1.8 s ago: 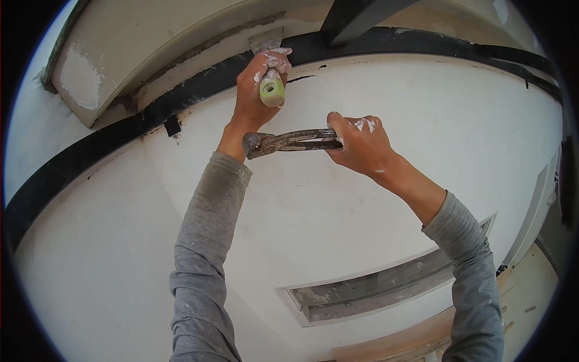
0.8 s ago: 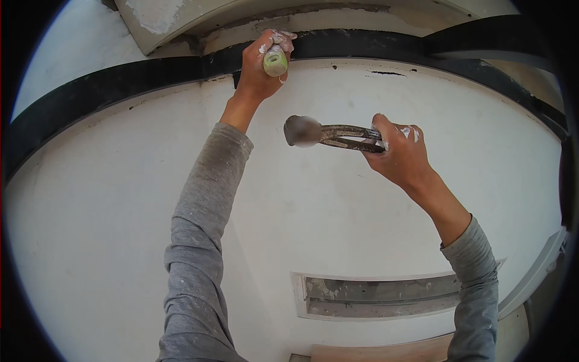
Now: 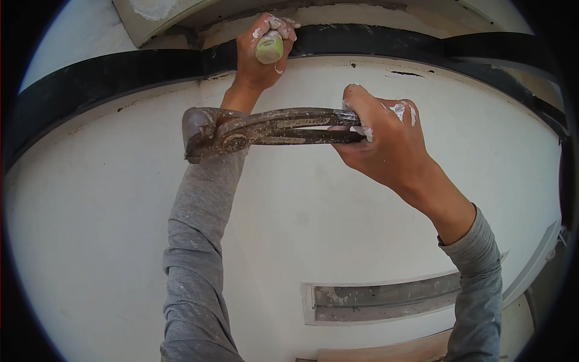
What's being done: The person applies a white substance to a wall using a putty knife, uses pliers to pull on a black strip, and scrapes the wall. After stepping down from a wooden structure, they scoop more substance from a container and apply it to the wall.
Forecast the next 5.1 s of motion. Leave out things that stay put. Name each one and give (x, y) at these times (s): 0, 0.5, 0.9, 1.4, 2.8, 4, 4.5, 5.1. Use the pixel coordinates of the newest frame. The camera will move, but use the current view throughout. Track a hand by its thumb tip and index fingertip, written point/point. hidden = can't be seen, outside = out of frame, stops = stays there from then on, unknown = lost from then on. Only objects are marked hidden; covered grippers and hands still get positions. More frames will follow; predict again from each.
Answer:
putty knife with green handle: (271, 36) (271, 35) (267, 34) (266, 34) (274, 37) (222, 63) stops
metal pincer pliers: (282, 129) (250, 133) (281, 74) (250, 132) (317, 169) (234, 145) (224, 128) (234, 113)
left hand: (293, 38)/(289, 36) (290, 36)/(285, 36) (292, 33)/(284, 34) (291, 31)/(285, 33) (293, 49)/(292, 50) (237, 61)/(230, 64) stops
right hand: (338, 124)/(353, 114) (334, 119)/(333, 104) (323, 100)/(325, 72) (313, 107)/(319, 82) (354, 167)/(365, 157) (288, 151)/(292, 136) (273, 122)/(268, 97) (275, 112)/(276, 90)

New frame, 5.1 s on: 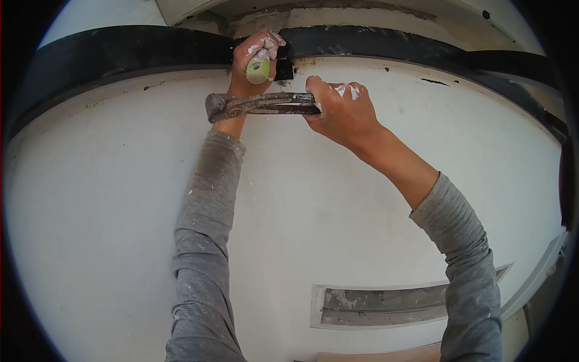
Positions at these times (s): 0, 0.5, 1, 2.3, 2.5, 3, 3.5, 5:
putty knife with green handle: (262, 52) (263, 51) (259, 45) (293, 46) (288, 44) (286, 49) (286, 45) (369, 321)
metal pincer pliers: (269, 104) (268, 116) (254, 111) (309, 131) (300, 134) (282, 121) (288, 88) outside
left hand: (274, 50)/(270, 53) (273, 54)/(273, 55) (274, 46)/(273, 48) (306, 53)/(304, 48) (302, 50)/(300, 47) (301, 44)/(299, 49) (301, 45)/(297, 46) (365, 325)/(365, 318)
right hand: (311, 107)/(315, 86) (313, 113)/(312, 93) (310, 107)/(309, 92) (354, 136)/(365, 128) (348, 138)/(358, 128) (330, 119)/(338, 102) (334, 105)/(338, 84) outside

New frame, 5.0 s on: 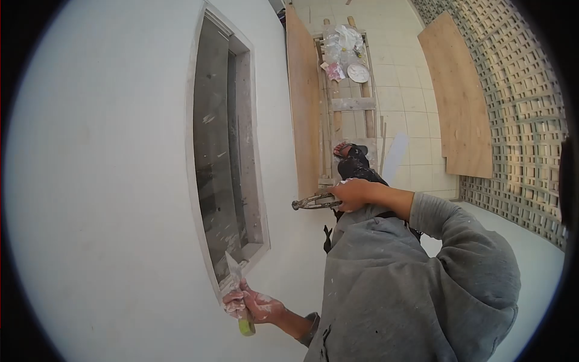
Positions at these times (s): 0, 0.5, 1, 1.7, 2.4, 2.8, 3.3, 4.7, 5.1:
putty knife with green handle: (240, 291) (318, 186) (320, 165) (326, 129) (366, 94) (373, 84) (338, 149) (348, 187) (355, 190)
metal pincer pliers: (319, 201) (330, 165) (356, 122) (352, 106) stops
small rectangular metal scraper blade: hidden (349, 166) (349, 166) (349, 166) (349, 166) (349, 166) (349, 166) (347, 182) (356, 177)
left hand: (246, 297)/(237, 300) (312, 180)/(309, 181) (308, 158)/(313, 163) (323, 128)/(324, 129) (354, 119)/(351, 111) (345, 140)/(342, 137) (343, 152)/(345, 156) (350, 185)/(351, 186) (358, 190)/(356, 192)
right hand: (340, 210)/(332, 198) (341, 181)/(341, 166) (363, 130)/(362, 120) (354, 116)/(358, 115) (365, 88)/(363, 92) (367, 82)/(370, 82) (342, 145)/(343, 141) (350, 181)/(345, 180) (357, 177)/(352, 175)

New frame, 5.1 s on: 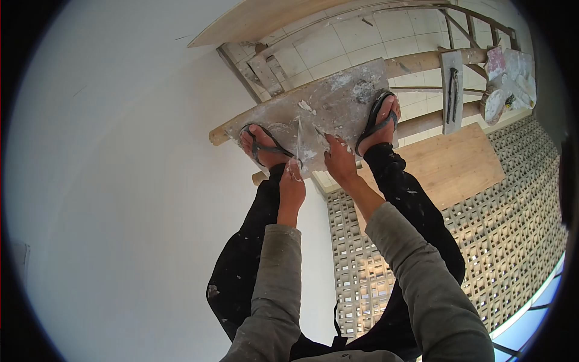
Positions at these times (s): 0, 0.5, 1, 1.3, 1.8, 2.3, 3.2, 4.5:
putty knife with green handle: (298, 156) (305, 156) (301, 156) (303, 156) (293, 183) (415, 132) (481, 143) hidden
round container of white putty: (493, 106) (493, 106) (493, 106) (493, 106) (493, 106) (493, 106) (496, 119) hidden
small rectangular metal scraper blade: (321, 136) (308, 145) (300, 142) (305, 145) (311, 135) (333, 141) stops
left hand: (301, 167)/(294, 158) (311, 167)/(304, 164) (307, 167)/(303, 164) (306, 169)/(301, 164) (300, 192)/(293, 189) (420, 162)/(413, 145) (438, 125)/(424, 125) unknown
right hand: (327, 153)/(325, 134) (321, 155)/(311, 144) (311, 166)/(304, 141) (315, 157)/(307, 144) (318, 154)/(309, 138) (416, 136)/(409, 136) (479, 131)/(477, 131) unknown

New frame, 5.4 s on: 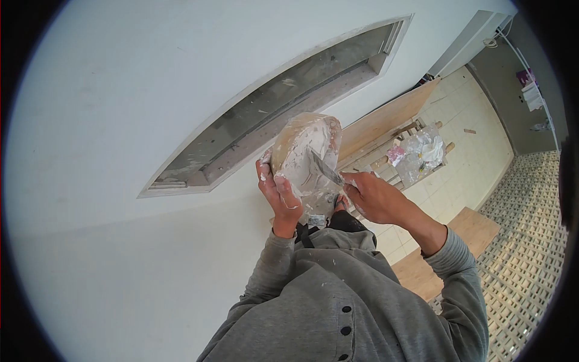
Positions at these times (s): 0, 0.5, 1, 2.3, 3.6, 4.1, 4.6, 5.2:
putty knife with green handle: (338, 179) (321, 187) (308, 197) (299, 231) hidden hidden hidden hidden
round container of white putty: (306, 156) (276, 163) (234, 167) (231, 194) (180, 236) stops
left hand: (281, 175)/(279, 149) (251, 185)/(234, 170) (204, 193)/(189, 181) (201, 223)/(197, 196) (166, 257)/(172, 243) (165, 253)/(173, 242) stops
right hand: (349, 185)/(347, 184) (327, 188)/(322, 194) (340, 212)/(319, 199) (305, 226)/(301, 231) unknown

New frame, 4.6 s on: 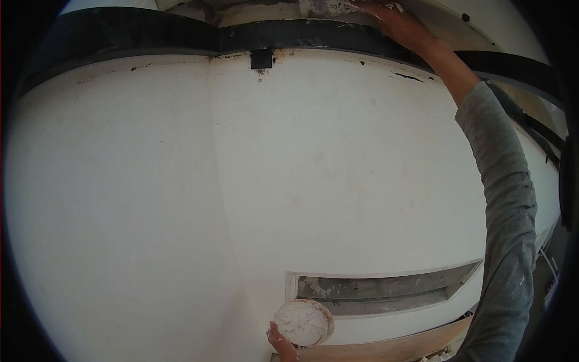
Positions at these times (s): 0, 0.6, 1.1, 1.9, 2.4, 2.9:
putty knife with green handle: (346, 7) (286, 8) (250, 10) (256, 10) (238, 15) (250, 13)
round container of white putty: (304, 323) (302, 322) (297, 322) (287, 327) stops
left hand: (269, 323)/(279, 322) (268, 322)/(278, 323) (265, 322)/(273, 322) (254, 330)/(264, 329) (257, 327)/(266, 326) (258, 331)/(269, 328)
right hand: (378, 18)/(357, 3) (310, 8)/(295, 0) (266, 3)/outside (283, 10)/(270, 3) (258, 8)/(254, 8) (283, 8)/(286, 6)

